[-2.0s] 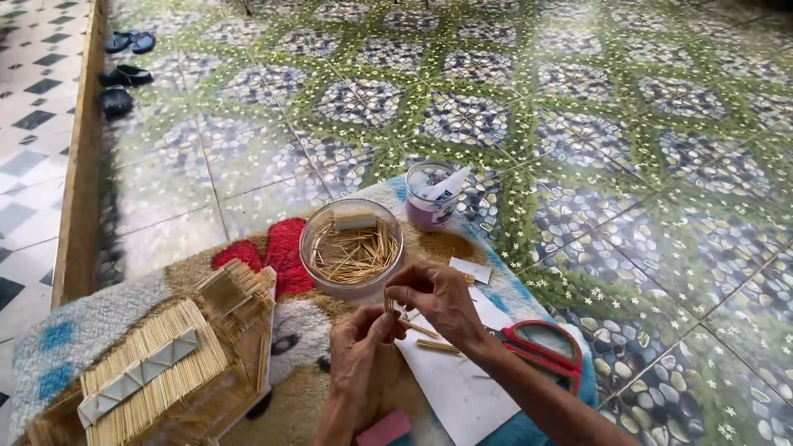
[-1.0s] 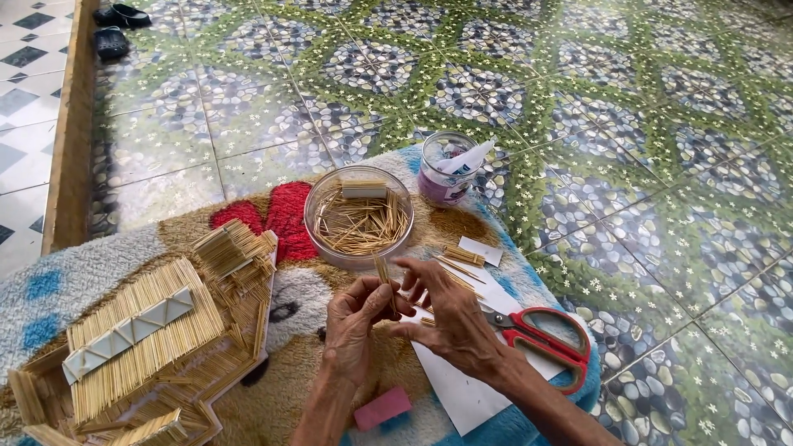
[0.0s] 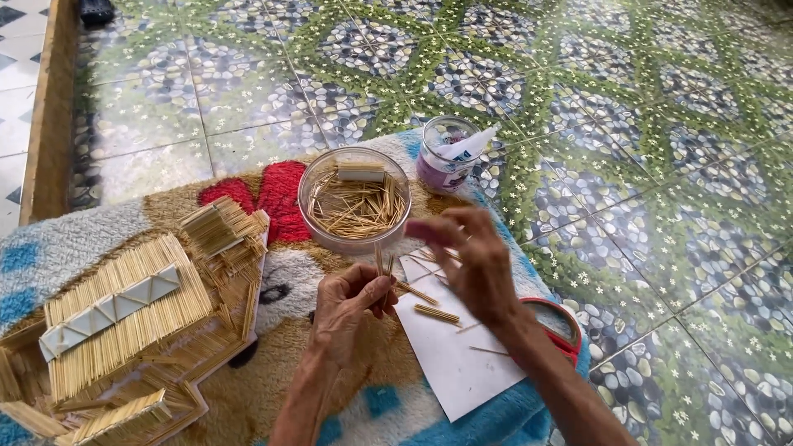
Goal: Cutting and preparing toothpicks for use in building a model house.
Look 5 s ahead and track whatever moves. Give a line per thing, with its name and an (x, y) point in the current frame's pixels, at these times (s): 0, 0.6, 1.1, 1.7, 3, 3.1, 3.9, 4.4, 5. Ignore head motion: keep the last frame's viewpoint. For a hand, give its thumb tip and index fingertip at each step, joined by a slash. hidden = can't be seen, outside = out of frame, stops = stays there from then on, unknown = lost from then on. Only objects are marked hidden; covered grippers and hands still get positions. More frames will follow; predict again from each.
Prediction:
pink rectangular block: (428, 230) (412, 261) (382, 336) stops
red-handled scissors: (545, 322) (545, 322) (545, 322) (523, 304) (537, 281) stops
small bunch of loose toothpicks: (383, 265) (363, 258) (364, 255) (366, 253) (382, 258) (390, 262) (394, 261) (387, 254) (383, 255)
left hand: (388, 280)/(390, 286) (366, 260)/(371, 264) (369, 273)/(370, 270) (369, 273)/(373, 268) (384, 278)/(386, 271) (392, 280)/(391, 275) (392, 282)/(392, 273) (392, 268)/(391, 272) (380, 260)/(382, 268)
right hand: (427, 240)/(420, 226) (412, 275)/(403, 251) (481, 268)/(480, 268) (539, 340)/(538, 312) (454, 263)/(453, 258) (433, 261)/(427, 239) (402, 262)/(404, 253) (402, 251)/(405, 251) (391, 260)/(397, 258)

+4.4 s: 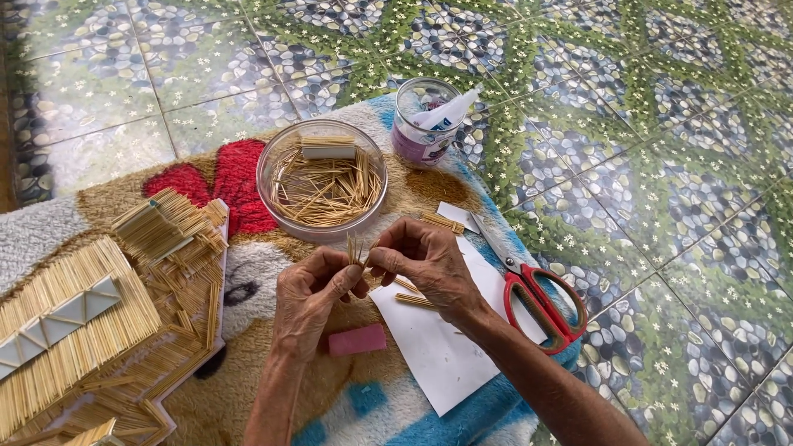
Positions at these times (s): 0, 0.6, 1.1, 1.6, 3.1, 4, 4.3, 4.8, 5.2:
small bunch of loose toothpicks: (356, 254) (351, 255) (352, 250) (356, 252) (372, 265) (366, 252) (417, 235) (422, 258) (422, 260)
left hand: (362, 269)/(362, 273) (349, 261)/(352, 269) (350, 261)/(351, 267) (355, 264)/(358, 265) (364, 275)/(357, 281) (359, 264)/(359, 260) (323, 251)/(328, 250) stops
right hand: (372, 251)/(376, 250) (361, 262)/(368, 257) (360, 256)/(368, 251) (356, 261)/(369, 228) (388, 232)/(389, 231) (384, 239)/(388, 243) (439, 228)/(446, 232) (449, 266)/(445, 261) (399, 280)/(407, 278)

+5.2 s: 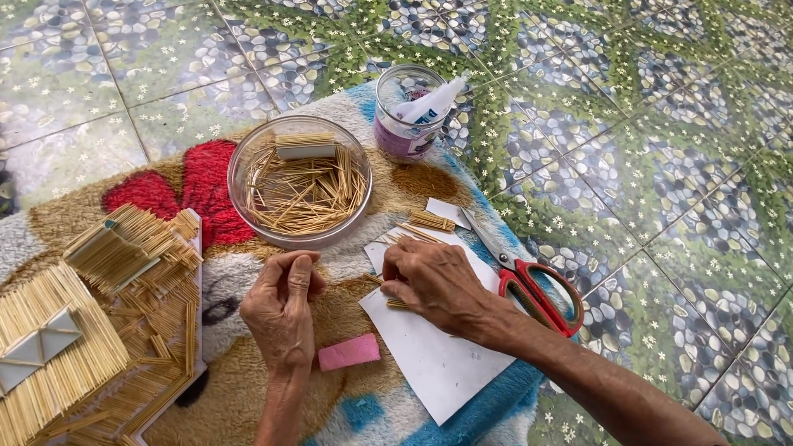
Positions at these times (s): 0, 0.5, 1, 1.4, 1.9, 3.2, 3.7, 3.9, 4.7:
slim bundle of cut toothpicks: (382, 284) (364, 275) (371, 283) (406, 321) (414, 328) stops
left hand: (310, 261)/(313, 256) (353, 285)/(343, 256) (351, 272)/(351, 269) (310, 266)/(316, 262) (292, 263)/(307, 264) (300, 258)/(311, 258) stops
right hand: (388, 285)/(397, 283) (373, 282)/(376, 283) (394, 284)/(397, 286) (424, 325)/(422, 323) (337, 210)/(345, 209) (312, 193)/(316, 193) (287, 174)/(296, 179) (276, 185)/(284, 187) (277, 171)/(275, 169)

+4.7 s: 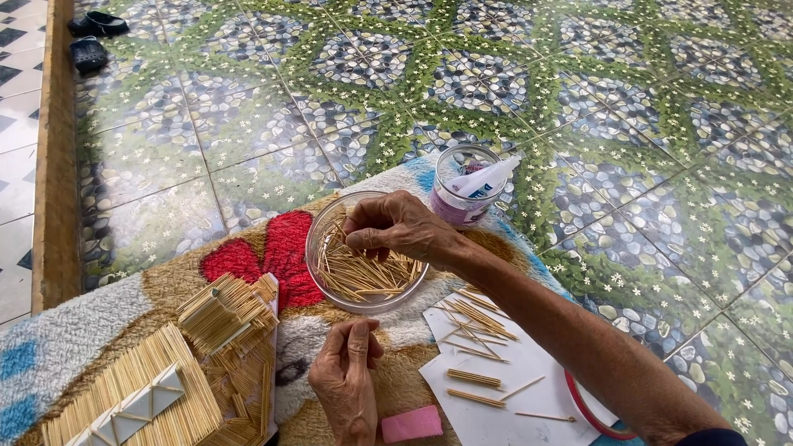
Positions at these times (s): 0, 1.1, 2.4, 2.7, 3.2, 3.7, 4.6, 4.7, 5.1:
right hand: (351, 245)/(348, 242) (471, 310)/(473, 311) (388, 265)/(388, 271) (376, 251)/(386, 264) (356, 268)/(365, 263) (356, 276)/(364, 267) (371, 239)/(362, 230) (368, 233)/(358, 224) (364, 246)/(368, 248)

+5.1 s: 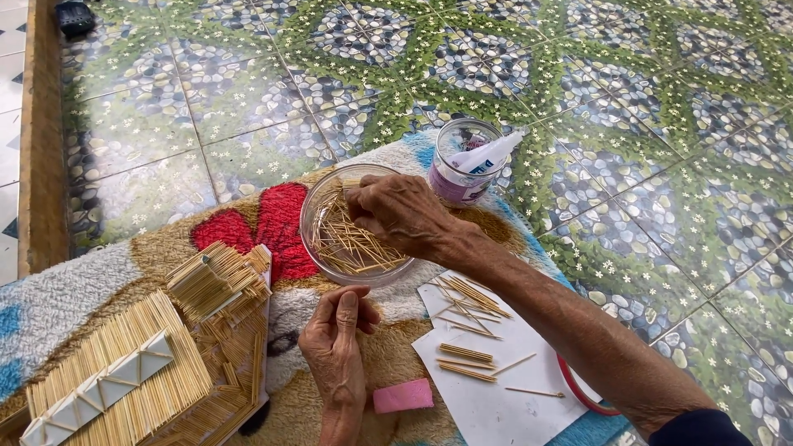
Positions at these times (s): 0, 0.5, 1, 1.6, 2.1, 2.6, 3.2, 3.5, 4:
single toothpick: hidden hidden hidden hidden hidden hidden hidden (360, 240) (417, 392)
left hand: (353, 297)/(367, 293) (354, 298)/(366, 292) (355, 298)/(365, 292) (377, 308)/(374, 300) (374, 310)/(374, 300) (365, 303)/(362, 295) (366, 302)/(363, 296) (358, 301)/(356, 293) (358, 305)/(360, 297)
right hand: (359, 219)/(363, 221) (346, 235)/(358, 234) (347, 224)/(349, 218) (363, 294)/(362, 282) (377, 254)/(374, 249) (353, 225)/(356, 231) (342, 217)/(351, 223) (358, 235)/(359, 227) (429, 438)/(424, 432)

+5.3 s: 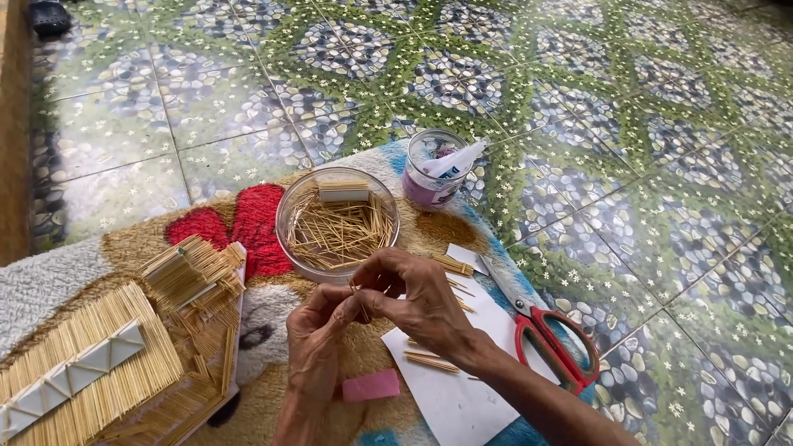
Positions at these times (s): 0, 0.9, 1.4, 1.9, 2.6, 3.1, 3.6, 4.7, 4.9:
right hand: (356, 301)/(355, 288) (539, 296)/(553, 337) (524, 320)/(534, 359) (509, 311)/(518, 349) (372, 244)/(367, 243) (326, 234)/(333, 232) (345, 216)/(350, 225) (314, 208)/(330, 212) (317, 218)/(334, 223)

